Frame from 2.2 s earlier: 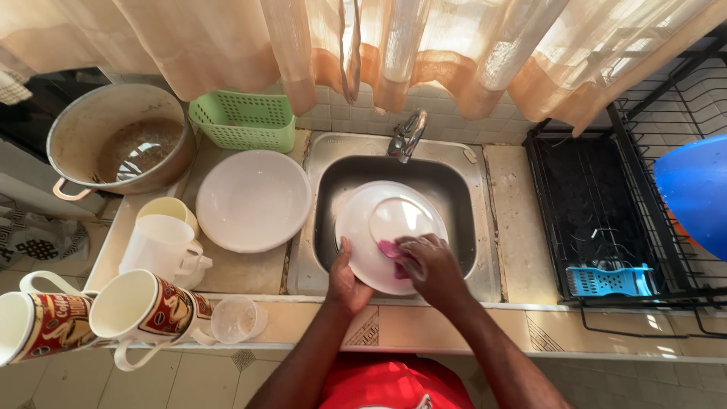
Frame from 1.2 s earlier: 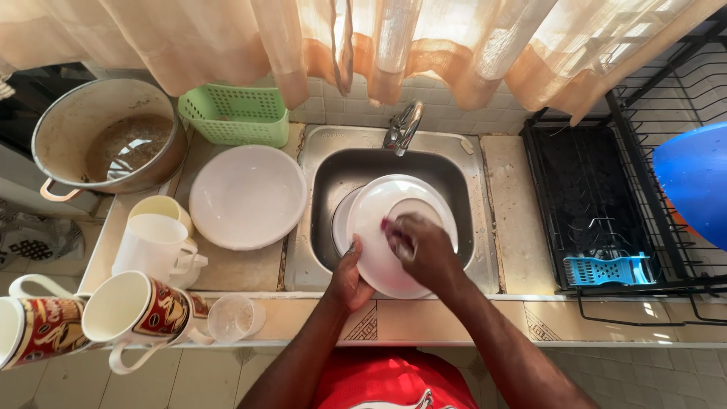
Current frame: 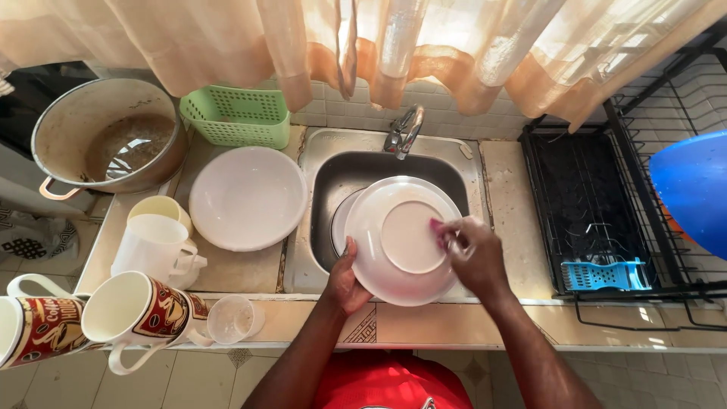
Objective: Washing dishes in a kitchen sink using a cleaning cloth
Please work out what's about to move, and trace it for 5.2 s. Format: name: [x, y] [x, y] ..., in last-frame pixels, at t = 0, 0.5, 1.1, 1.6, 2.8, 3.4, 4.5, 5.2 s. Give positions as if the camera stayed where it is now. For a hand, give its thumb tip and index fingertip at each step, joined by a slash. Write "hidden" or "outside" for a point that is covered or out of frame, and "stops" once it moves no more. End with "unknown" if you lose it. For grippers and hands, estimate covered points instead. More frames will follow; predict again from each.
white deep plate: [404, 240] [413, 247] [432, 261] [413, 251] [412, 241] [378, 226] [422, 237] [395, 231]
pink cleaning cloth: [438, 233] [466, 221] [370, 227] hidden hidden [425, 237] hidden [382, 252]
left hand: [350, 235]/[380, 227] [355, 241]/[386, 235] [365, 239]/[399, 241] [356, 240]/[390, 239] [366, 268]/[365, 237] [374, 276]/[358, 250] [377, 280]/[375, 251] [376, 276]/[360, 263]
right hand: [446, 237]/[437, 234] [470, 231]/[462, 222] [370, 253]/[372, 238] [439, 205]/[432, 198] [432, 196]/[427, 183] [415, 234]/[421, 221] [462, 210]/[457, 211] [405, 262]/[397, 248]

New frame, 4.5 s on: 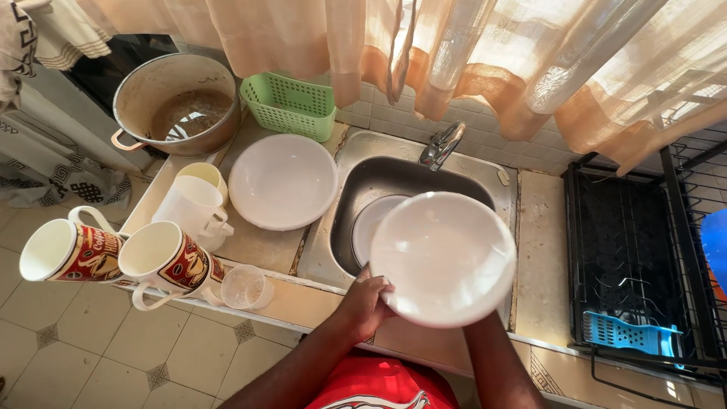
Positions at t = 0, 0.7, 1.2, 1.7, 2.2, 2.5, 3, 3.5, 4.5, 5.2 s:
white deep plate: [442, 259] [417, 247] [409, 250] [406, 250] [416, 271] [375, 238] [326, 200] [289, 186] [291, 192] [291, 192]
white deep plate: [367, 224] [367, 224] [367, 224] [367, 224] [367, 224] [367, 224] [367, 224] [367, 224] [367, 224] [407, 249]
pink cleaning cloth: hidden [398, 264] [424, 272] [406, 275] [375, 252] [367, 284] [421, 280] [467, 301] [459, 265] [450, 277]
left hand: [388, 291]/[392, 262] [388, 287]/[376, 271] [377, 294]/[373, 277] [374, 297]/[373, 287] [378, 308]/[383, 283] [351, 287]/[344, 281] [325, 243]/[309, 226] [302, 217]/[282, 213] [361, 233]/[363, 231] [376, 226]/[362, 227]
right hand: [488, 240]/[483, 241] [419, 279]/[414, 263] [439, 282]/[415, 274] [424, 290]/[401, 280] [374, 263]/[368, 259] [371, 293]/[365, 289] [420, 274]/[418, 279] [467, 297]/[466, 301] [451, 262]/[451, 259] [440, 261]/[443, 262]

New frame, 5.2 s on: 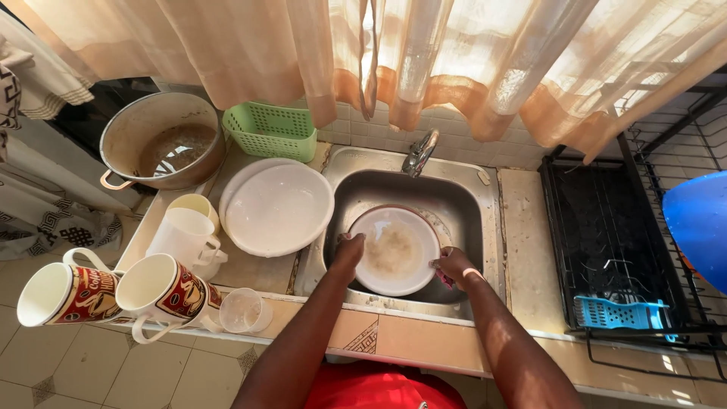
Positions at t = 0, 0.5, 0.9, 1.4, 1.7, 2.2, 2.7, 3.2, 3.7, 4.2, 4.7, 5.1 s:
white deep plate: [394, 250] [403, 246] [411, 237] [416, 223] [418, 230] [412, 253] [404, 253] [370, 237] [363, 227] [336, 204] [351, 214] [353, 232]
pink cleaning cloth: [444, 276] [450, 266] [451, 255] [452, 247] [459, 246] [477, 273] [440, 269] [399, 265] [426, 256] [416, 273] [383, 266] [422, 224]
left hand: [366, 234]/[352, 237] [358, 225]/[357, 231] [368, 216]/[370, 221] [360, 213]/[369, 215] [367, 218]/[375, 214] [382, 241]/[381, 221] [385, 270]/[381, 253] [382, 271]/[378, 251] [379, 270]/[373, 249] [382, 273]/[378, 250] [375, 269]/[365, 245] [384, 278]/[383, 258]
right hand: [432, 261]/[435, 263] [437, 257]/[441, 253] [439, 244]/[445, 239] [448, 231]/[454, 228] [460, 224]/[468, 229] [468, 247]/[465, 246] [539, 184]/[542, 195] [420, 244]/[417, 242] [423, 267]/[418, 261] [411, 281]/[400, 274] [381, 273]/[376, 267] [423, 225]/[419, 224]

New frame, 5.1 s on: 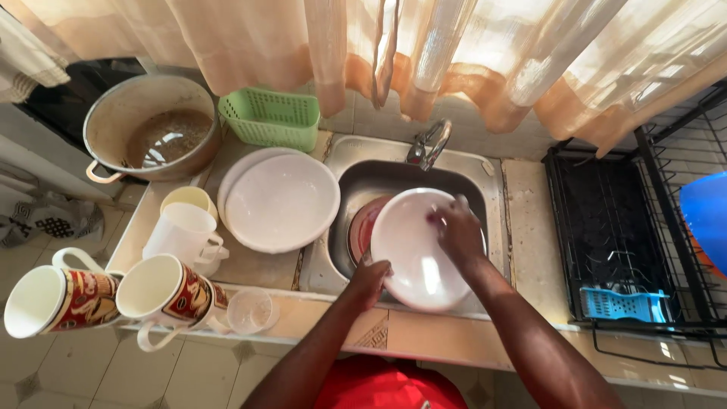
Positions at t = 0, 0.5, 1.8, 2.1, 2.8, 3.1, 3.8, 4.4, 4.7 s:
white deep plate: [426, 249] [422, 242] [439, 262] [442, 265] [439, 249] [426, 240] [437, 258] [434, 260] [425, 245]
pink cleaning cloth: [435, 218] [402, 269] [411, 215] [400, 227] [402, 279] [428, 301] [451, 216] [446, 218] [443, 261]
left hand: [396, 273]/[392, 251] [387, 270]/[377, 245] [401, 284]/[404, 264] [403, 282]/[404, 255] [387, 251]/[400, 254] [390, 257]/[382, 244] [401, 279]/[398, 255] [402, 276]/[399, 248] [397, 266]/[388, 243]
right hand: [437, 219]/[432, 218] [403, 270]/[396, 265] [415, 218]/[404, 210] [411, 227]/[389, 223] [398, 289]/[390, 295] [434, 301]/[424, 314] [450, 215]/[448, 212] [451, 219]/[446, 210] [450, 262]/[450, 257]

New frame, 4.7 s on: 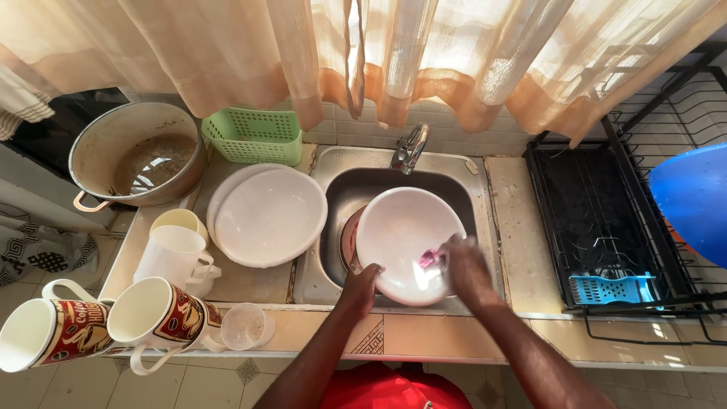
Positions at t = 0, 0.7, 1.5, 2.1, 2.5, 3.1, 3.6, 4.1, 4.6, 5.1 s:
white deep plate: [411, 245] [417, 246] [419, 250] [418, 252] [410, 248] [427, 250] [412, 243] [420, 246] [431, 244] [414, 258]
pink cleaning cloth: [431, 259] [380, 256] [381, 251] [427, 225] [393, 273] [370, 225] [450, 242] [480, 224] [463, 249] [441, 281]
left hand: [385, 268]/[375, 246] [387, 252]/[379, 240] [388, 250]/[383, 241] [384, 249]/[379, 244] [379, 248]/[374, 240] [378, 249]/[383, 244] [374, 248]/[376, 240] [379, 250]/[379, 239] [385, 246]/[382, 235] [377, 243]/[392, 231]
right hand: [438, 260]/[437, 255] [387, 272]/[385, 263] [389, 259]/[382, 253] [430, 233]/[425, 225] [397, 273]/[392, 270] [381, 242]/[373, 236] [456, 254]/[450, 252] [477, 232]/[483, 225] [476, 230]/[483, 236] [436, 281]/[449, 286]

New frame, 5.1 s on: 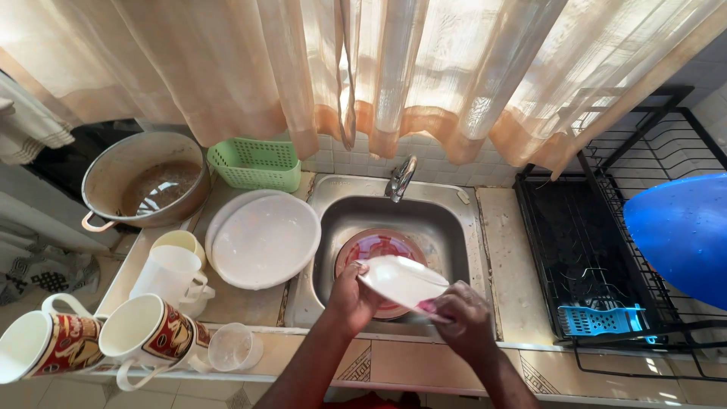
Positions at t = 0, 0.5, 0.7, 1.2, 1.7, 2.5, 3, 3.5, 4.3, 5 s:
white deep plate: [403, 284] [407, 271] [408, 275] [407, 289] [397, 284] [385, 267] [390, 258] [386, 280] [384, 273] [377, 260]
pink cleaning cloth: [428, 307] [382, 317] [372, 302] [411, 234] hidden hidden hidden [392, 226] [404, 252] [369, 281]
left hand: [368, 268]/[383, 257] [377, 281]/[381, 265] [374, 277]/[381, 269] [378, 283]/[378, 263] [369, 280]/[382, 265] [363, 299]/[331, 266] [359, 272]/[377, 259] [345, 278]/[359, 270] [337, 271]/[369, 261] [369, 322]/[331, 269]
right hand: [423, 307]/[435, 312] [394, 322]/[382, 312] [378, 293]/[380, 261] [423, 234]/[408, 209] [403, 237]/[404, 207] [440, 236]/[431, 217] [363, 289]/[354, 253] [399, 227]/[391, 206] [385, 264]/[414, 221] [349, 332]/[372, 251]

